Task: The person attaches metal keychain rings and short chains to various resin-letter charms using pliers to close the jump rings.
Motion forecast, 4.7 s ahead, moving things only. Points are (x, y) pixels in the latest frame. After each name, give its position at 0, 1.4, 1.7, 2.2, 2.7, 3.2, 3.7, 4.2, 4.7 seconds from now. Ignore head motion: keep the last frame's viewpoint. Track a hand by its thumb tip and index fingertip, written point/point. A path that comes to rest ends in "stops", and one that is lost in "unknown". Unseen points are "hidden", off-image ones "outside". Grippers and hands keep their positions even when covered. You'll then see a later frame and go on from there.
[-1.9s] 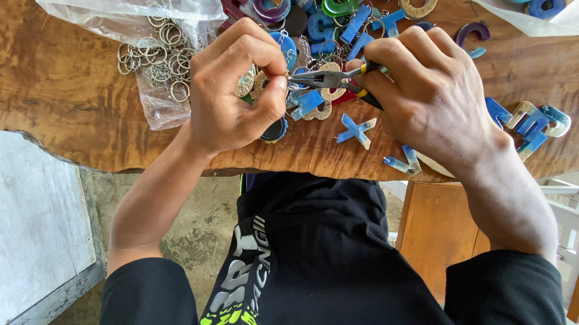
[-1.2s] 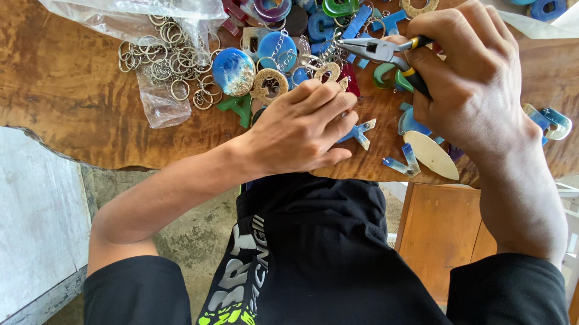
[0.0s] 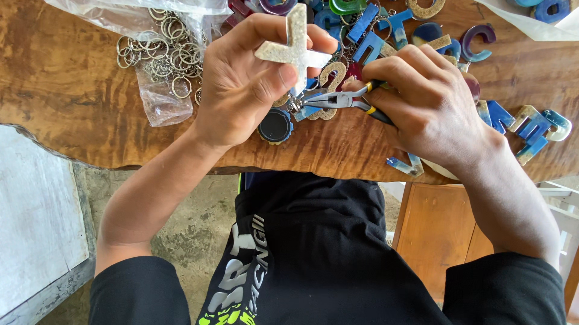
needle-nose pliers with black and yellow handles: (348, 99) (362, 66) (353, 72) (350, 73) (348, 83) (348, 82) (348, 85) (395, 51) (415, 139)
blue and gold resin letter X: (296, 54) (303, 67) (309, 81) (316, 88) (319, 93) (320, 96) (315, 91) (310, 87) (302, 50)
metal key ring with short chain: (295, 104) (311, 54) (308, 64) (307, 73) (301, 76) (307, 80) (304, 82) (304, 70) (305, 58)
left hand: (294, 69)/(306, 46) (303, 69)/(302, 52) (302, 66)/(308, 66) (303, 69)/(309, 72) (308, 78)/(311, 76) (303, 77)/(305, 79) (305, 82)/(308, 81) (300, 66)/(299, 71) (289, 39)/(286, 40)
right hand: (363, 90)/(373, 98) (358, 72)/(377, 58) (363, 64)/(369, 65) (350, 80)/(352, 46) (358, 81)/(368, 86) (348, 91)/(351, 63) (354, 89)/(354, 78) (389, 90)/(415, 76) (407, 181)/(426, 149)

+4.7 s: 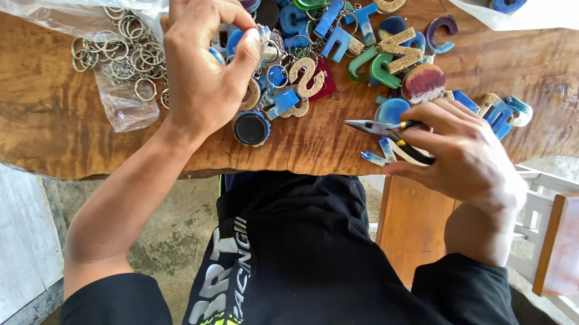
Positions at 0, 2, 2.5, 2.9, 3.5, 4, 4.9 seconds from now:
needle-nose pliers with black and yellow handles: (387, 130) (351, 84) (351, 79) (342, 66) (341, 67) (341, 67) (335, 68)
blue and gold resin letter X: (267, 45) (248, 72) stops
blue and gold resin letter V: (381, 156) (344, 122) (342, 121) (338, 127) stops
metal key ring with short chain: hidden hidden (127, 34) (197, 54) hidden hidden hidden
metal key ring with short chain: hidden hidden hidden hidden hidden (145, 44) (307, 106)
right hand: (382, 172)/(398, 140) (344, 122)/(374, 101) (345, 122)/(373, 97) (327, 116)/(332, 86) (327, 114)/(333, 85) (327, 111)/(337, 86) (317, 128)/(316, 92)

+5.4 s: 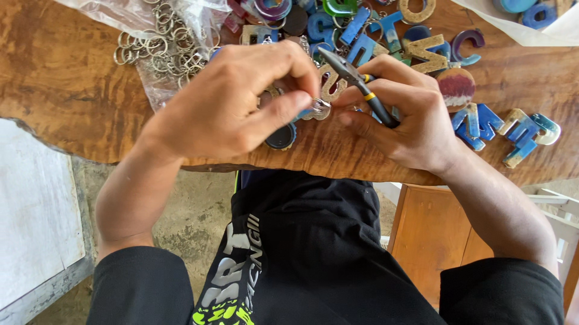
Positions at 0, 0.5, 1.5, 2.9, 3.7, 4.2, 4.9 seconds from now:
needle-nose pliers with black and yellow handles: (357, 80) (360, 70) (365, 67) (350, 76) (353, 80) (361, 69) (362, 65)
metal key ring with short chain: hidden hidden (176, 46) (305, 90) (326, 95) (165, 29) hidden
left hand: (306, 95)/(311, 99) (137, 4)/(123, 17) (177, 47)/(171, 37) (305, 85)/(302, 84) (326, 92)/(323, 90) (163, 21)/(154, 23) (205, 84)/(195, 78)
right hand: (337, 115)/(337, 100) (337, 104)/(337, 89) (340, 102)/(342, 87) (329, 122)/(327, 95) (330, 114)/(335, 102) (336, 101)/(338, 94) (336, 99)/(339, 91)

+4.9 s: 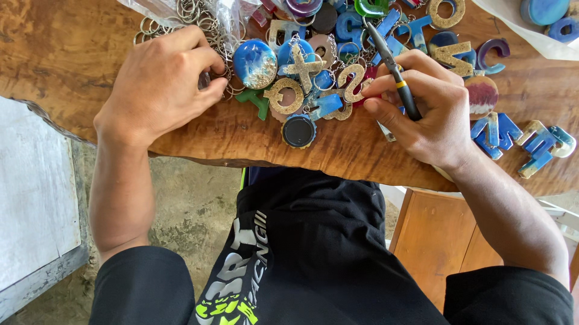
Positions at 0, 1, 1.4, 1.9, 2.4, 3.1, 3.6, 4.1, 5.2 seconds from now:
needle-nose pliers with black and yellow handles: (393, 67) (391, 67) (384, 74) (443, 56) (405, 83) (432, 63) (405, 73) (370, 98) (365, 106)
metal key ring with short chain: (226, 79) (292, 84) (374, 64) (387, 62) (378, 65) (382, 95) (368, 105) (322, 105) (326, 107)
left hand: (226, 77)/(216, 70) (281, 85)/(284, 86) (358, 72)/(361, 65) (370, 69)/(372, 65) (368, 69)/(369, 66) (380, 94)/(379, 93) (358, 104)/(361, 105) (309, 95)/(315, 98) (320, 98)/(321, 104)
right hand: (363, 99)/(365, 92) (361, 102)/(363, 91) (357, 117)/(361, 99) (374, 85)/(402, 77) (379, 88)/(391, 95) (377, 95)/(388, 95) (368, 108)/(374, 98) (399, 88)/(386, 98) (406, 95)/(398, 110)

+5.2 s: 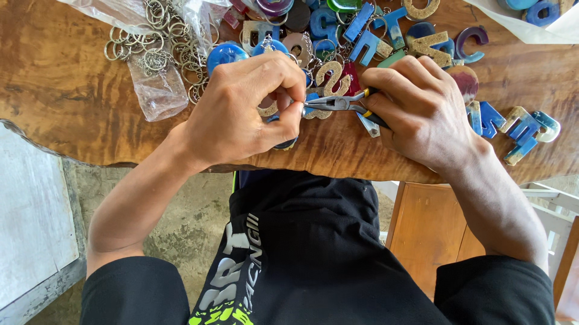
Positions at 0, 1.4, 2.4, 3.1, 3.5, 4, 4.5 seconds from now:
needle-nose pliers with black and yellow handles: (346, 103) (381, 87) (414, 70) (357, 109) (357, 109) (359, 102) (371, 86)
blue and gold resin letter V: (371, 125) (371, 125) (313, 75) (306, 72) (304, 71) (294, 73) (293, 64)
metal key ring with short chain: (304, 107) (330, 90) (364, 53) (310, 116) (307, 116) (317, 106) (328, 86)
left hand: (296, 99)/(296, 105) (316, 97)/(313, 87) (305, 99)/(308, 87) (295, 102)/(295, 75) (294, 99)/(294, 76) (292, 97)/(304, 76) (289, 88)/(300, 71)
right hand: (385, 89)/(378, 105) (389, 73)/(396, 80) (417, 55)/(433, 80) (359, 102)/(376, 107) (357, 108)/(376, 109) (366, 94)/(375, 104) (390, 84)/(387, 93)

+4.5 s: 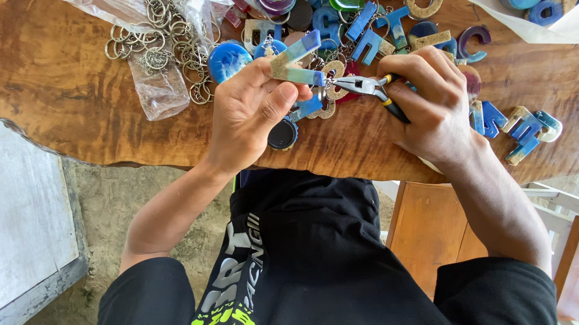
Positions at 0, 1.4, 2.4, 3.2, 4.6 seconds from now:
needle-nose pliers with black and yellow handles: (372, 87) (410, 57) (392, 68) (377, 77) (378, 68)
blue and gold resin letter V: (295, 65) hidden (306, 39) (312, 48) (321, 60)
metal key ring with short chain: (329, 87) (363, 56) (343, 70) (331, 78) (345, 63)
left hand: (290, 89)/(302, 71) (317, 67)/(356, 46) (312, 54)/(302, 22) (319, 53)/(315, 25) (335, 50)/(333, 56)
right hand: (391, 85)/(388, 94) (407, 51)/(410, 72) (420, 72)/(409, 83) (392, 74)/(401, 91) (376, 70)/(377, 47)

